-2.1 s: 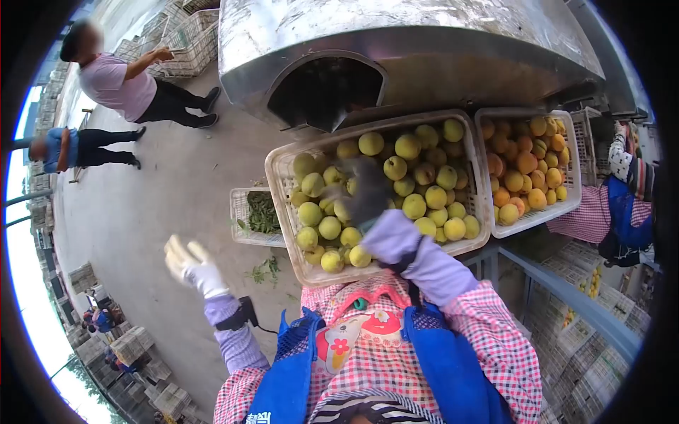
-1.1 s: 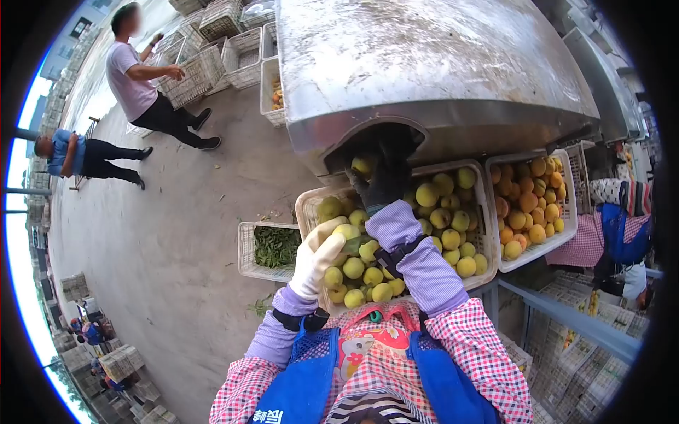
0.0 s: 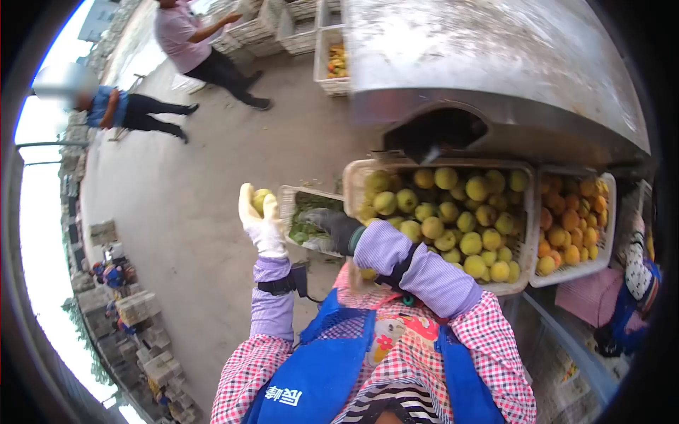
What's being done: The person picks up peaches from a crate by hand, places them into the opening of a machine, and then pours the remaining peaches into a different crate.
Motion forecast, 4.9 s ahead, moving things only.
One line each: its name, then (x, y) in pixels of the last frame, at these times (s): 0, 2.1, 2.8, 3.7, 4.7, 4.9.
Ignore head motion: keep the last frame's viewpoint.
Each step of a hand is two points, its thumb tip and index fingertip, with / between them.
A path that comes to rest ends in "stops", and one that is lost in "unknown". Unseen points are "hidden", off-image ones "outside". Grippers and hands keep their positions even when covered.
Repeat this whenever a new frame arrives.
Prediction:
green-yellow peach: (262, 201) (445, 213) (423, 115) hidden hidden hidden
yellow peach: hidden hidden (389, 198) (428, 230) (418, 117) hidden
golden yellow peach: hidden hidden hidden (405, 237) (391, 203) (403, 209)
left hand: (279, 195)/(262, 182) (440, 229)/(451, 198) (394, 202)/(393, 184) (412, 205)/(434, 218) (374, 189)/(394, 178) (387, 192)/(411, 185)
right hand: (324, 233)/(316, 217) (430, 228)/(461, 190) (423, 152)/(443, 125) (424, 254)/(435, 204) (400, 144)/(424, 114) (396, 224)/(417, 182)

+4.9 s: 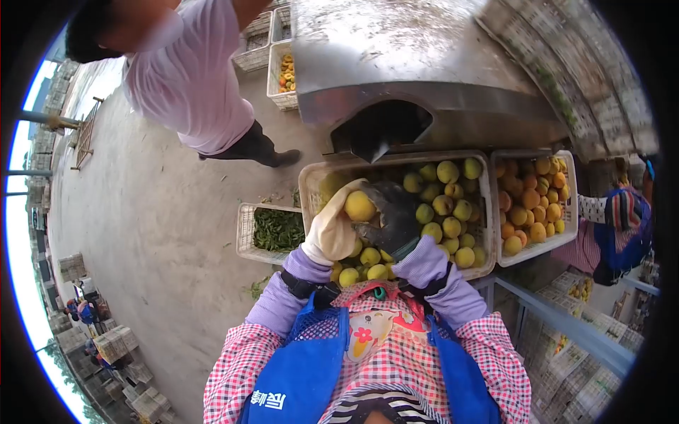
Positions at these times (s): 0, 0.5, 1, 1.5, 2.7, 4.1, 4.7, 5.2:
golden yellow peach: (360, 206) (380, 195) hidden hidden hidden hidden hidden hidden
green peach: hidden hidden hidden (401, 198) (374, 163) hidden hidden hidden
yellow peach: hidden hidden hidden (362, 192) (347, 180) hidden hidden hidden
left hand: (341, 191)/(365, 182) (360, 199)/(365, 181) (383, 228)/(384, 201) (367, 194)/(362, 178) (348, 185)/(343, 168) (336, 193)/(344, 183) (332, 200)/(328, 187) (398, 218)/(400, 196)
right hand: (355, 221)/(370, 178) (367, 210)/(390, 171) (399, 166)/(403, 146) (404, 213)/(397, 179) (359, 178)/(384, 143) (402, 196)/(409, 190) (451, 182)/(453, 182) (419, 210)/(416, 204)

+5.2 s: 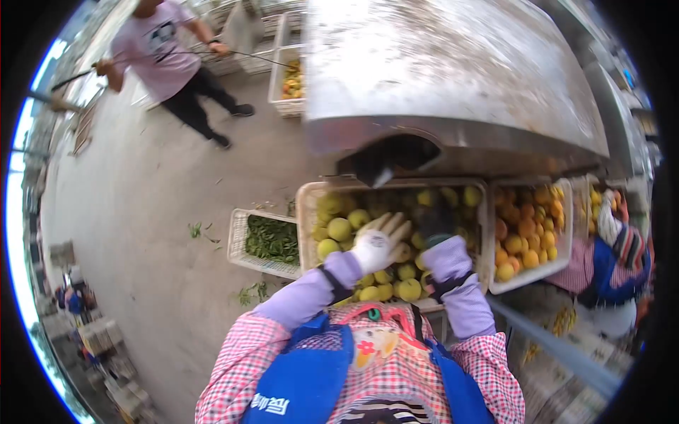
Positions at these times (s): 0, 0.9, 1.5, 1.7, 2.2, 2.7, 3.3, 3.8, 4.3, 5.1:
large green-yellow peach: hidden (390, 248) (391, 226) (382, 215) (377, 147) hidden hidden hidden hidden hidden
yellow peach: hidden (367, 267) (373, 259) (366, 241) (348, 202) hidden hidden hidden hidden hidden
green-yellow peach: hidden hidden hidden hidden hidden hidden hidden hidden (386, 230) (401, 249)
left hand: (400, 249)/(405, 227) (375, 233)/(397, 234) (379, 232)/(383, 209) (367, 216)/(374, 195) (345, 212)/(345, 195) (374, 249)/(371, 248) (367, 236)/(360, 227) (381, 225)/(370, 206) (370, 223)/(388, 213) (395, 238)/(402, 237)
right hand: (422, 242)/(420, 236) (385, 266)/(394, 218) (379, 248)/(403, 204) (372, 232)/(401, 192) (361, 163)/(382, 139) (388, 221)/(384, 211) (425, 229)/(426, 226) (391, 249)/(394, 222) (378, 251)/(388, 208) (394, 266)/(406, 230)

